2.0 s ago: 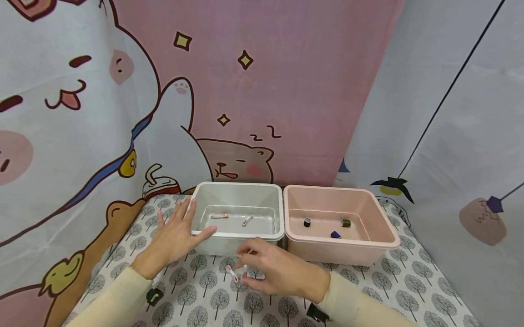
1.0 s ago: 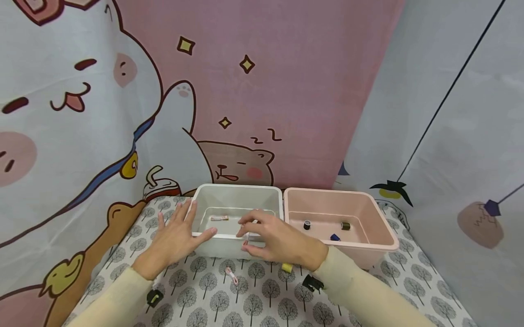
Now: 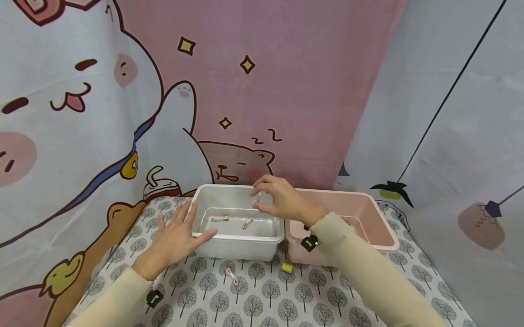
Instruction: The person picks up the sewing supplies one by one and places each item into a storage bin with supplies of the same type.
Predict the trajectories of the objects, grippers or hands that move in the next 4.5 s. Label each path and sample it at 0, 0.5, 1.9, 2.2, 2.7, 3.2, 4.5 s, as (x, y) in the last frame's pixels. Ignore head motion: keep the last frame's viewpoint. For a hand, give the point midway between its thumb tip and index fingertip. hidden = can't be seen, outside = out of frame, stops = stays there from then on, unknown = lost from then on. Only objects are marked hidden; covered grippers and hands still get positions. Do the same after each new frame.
pink safety pin: (257, 200) (264, 222) stops
right hand: (258, 202) (262, 205) (254, 242) (248, 256) (240, 276) (237, 282) (236, 283)

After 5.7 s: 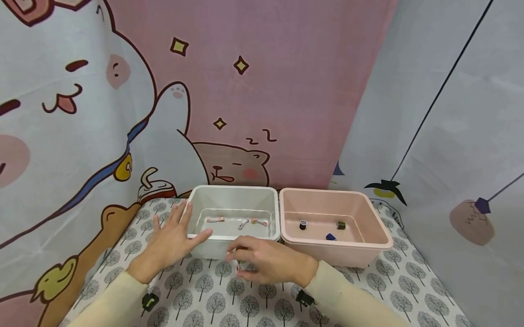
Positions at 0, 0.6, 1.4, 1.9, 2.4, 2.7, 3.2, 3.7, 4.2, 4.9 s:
pink safety pin: (238, 267) (243, 241) (253, 203) (258, 228) stops
right hand: (237, 269) (244, 242) (254, 203) (258, 205) (260, 221) (265, 233) (277, 253) (280, 266) (283, 269) (286, 273)

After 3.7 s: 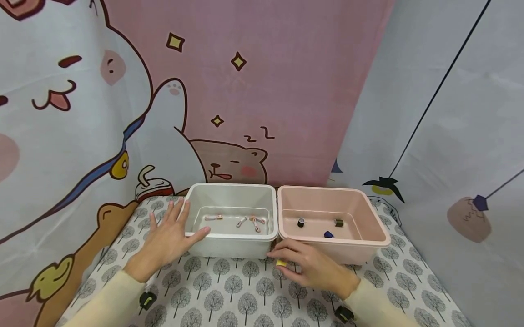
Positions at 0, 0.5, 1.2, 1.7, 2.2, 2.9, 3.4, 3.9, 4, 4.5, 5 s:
yellow thread spool: (281, 263) (280, 265) (281, 268) (280, 270) (281, 271) (280, 260) (289, 231) (299, 196) (299, 193) (289, 223) (289, 223)
right hand: (278, 264) (281, 267) (284, 271) (283, 272) (284, 273) (283, 263) (293, 235) (304, 200) (304, 197) (302, 196) (305, 204)

